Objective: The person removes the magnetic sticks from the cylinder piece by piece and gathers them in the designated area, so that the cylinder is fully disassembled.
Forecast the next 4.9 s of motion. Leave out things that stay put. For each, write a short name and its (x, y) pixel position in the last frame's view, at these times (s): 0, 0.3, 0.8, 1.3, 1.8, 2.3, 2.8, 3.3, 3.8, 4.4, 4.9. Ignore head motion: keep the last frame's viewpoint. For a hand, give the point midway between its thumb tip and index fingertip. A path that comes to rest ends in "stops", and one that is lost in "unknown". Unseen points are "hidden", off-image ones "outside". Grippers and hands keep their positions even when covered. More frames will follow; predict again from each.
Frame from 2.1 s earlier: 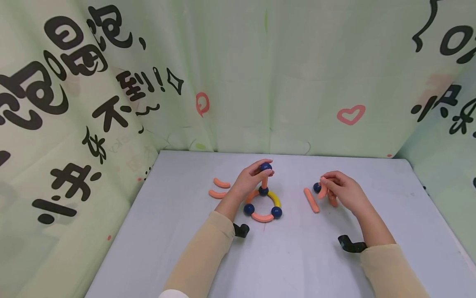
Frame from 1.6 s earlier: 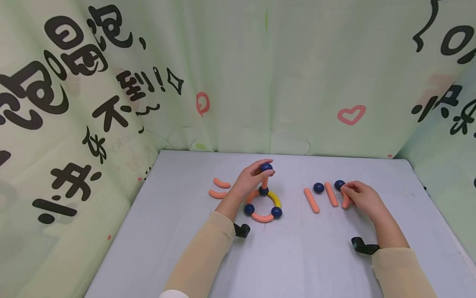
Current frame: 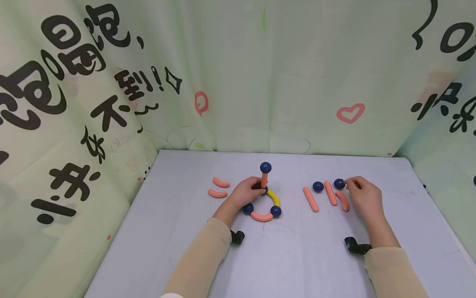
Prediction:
blue magnetic ball: (266, 168) (266, 168) (266, 168) (266, 168) (266, 166) (265, 166) (267, 163) (280, 164) (295, 171) (300, 180) (300, 180)
right hand: (351, 180) (333, 171) (300, 165) (276, 166) (270, 165) (269, 166) (271, 163) (284, 163) (299, 169) (304, 177) (305, 177)

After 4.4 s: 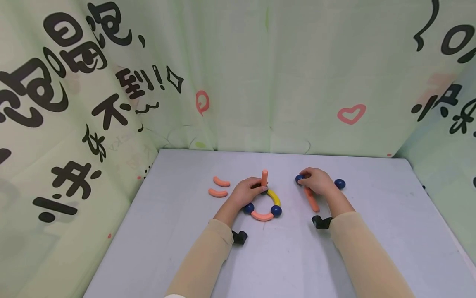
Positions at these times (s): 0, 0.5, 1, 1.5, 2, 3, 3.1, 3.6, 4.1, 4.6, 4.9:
straight pink magnetic stick: (264, 178) (264, 178) (264, 178) (264, 178) (265, 179) (267, 174) (269, 173) (285, 171) (303, 173) (311, 178) (312, 182)
right hand: (304, 177) (305, 177) (297, 170) (275, 173) (270, 175) (273, 170) (275, 169) (289, 166) (307, 166) (316, 172) (316, 177)

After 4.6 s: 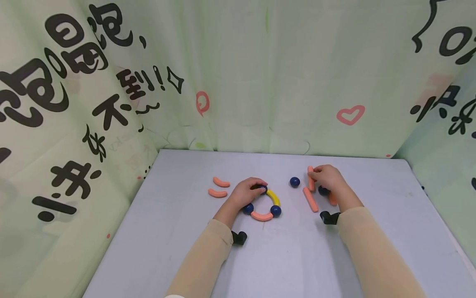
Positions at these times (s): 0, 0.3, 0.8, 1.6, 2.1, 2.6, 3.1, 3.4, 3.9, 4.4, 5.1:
left hand: (272, 186) (272, 186) (272, 186) (271, 187) (260, 202) (262, 209) stops
right hand: (315, 173) (316, 177) (316, 179) (300, 183) (278, 206) (267, 214) (266, 216) (266, 216) (267, 217) (279, 204) (281, 205)

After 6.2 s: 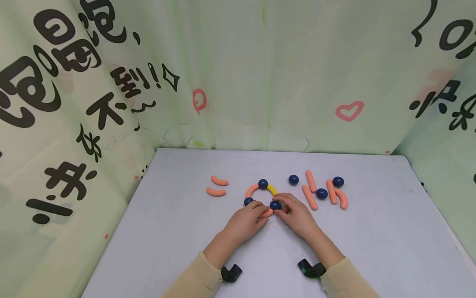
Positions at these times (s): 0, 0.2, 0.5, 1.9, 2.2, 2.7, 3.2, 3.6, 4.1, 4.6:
curved pink magnetic stick: (265, 214) (265, 214) (265, 213) (235, 196) (234, 197) (232, 196) (227, 195) stops
left hand: (274, 212) (273, 213) (272, 212) (244, 194) (243, 195) (240, 194) (241, 192) (257, 198) stops
right hand: (279, 203) (278, 203) (278, 203) (279, 202) (279, 202) (279, 202) (278, 203) (278, 203) (278, 202) (279, 190)

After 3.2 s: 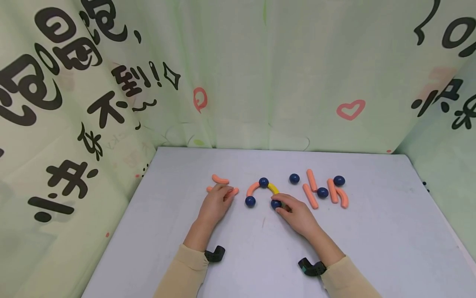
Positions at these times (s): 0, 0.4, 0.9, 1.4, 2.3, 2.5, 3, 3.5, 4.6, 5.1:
blue magnetic ball: (250, 201) (250, 201) (250, 201) (250, 201) (250, 201) (250, 201) (250, 201) (250, 201) (204, 182) (203, 184)
left hand: (241, 191) (258, 197) (259, 200) (259, 199) (259, 199) (259, 199) (259, 199) (259, 199) (214, 181) (213, 182)
right hand: (279, 202) (279, 202) (279, 201) (280, 189) (273, 182) stops

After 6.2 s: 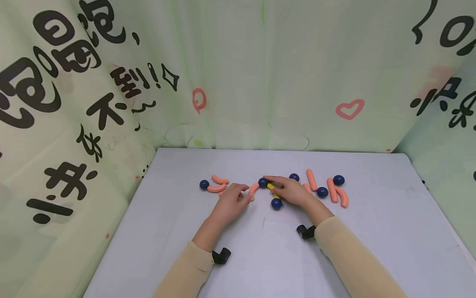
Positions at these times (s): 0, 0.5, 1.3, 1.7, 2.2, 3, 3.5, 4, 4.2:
curved pink magnetic stick: (253, 190) (254, 189) (254, 189) (253, 189) (253, 188) (241, 186) (242, 184) hidden hidden
left hand: (256, 191) (262, 187) (262, 187) (262, 186) (262, 186) (249, 184) (251, 181) (268, 181) (269, 182)

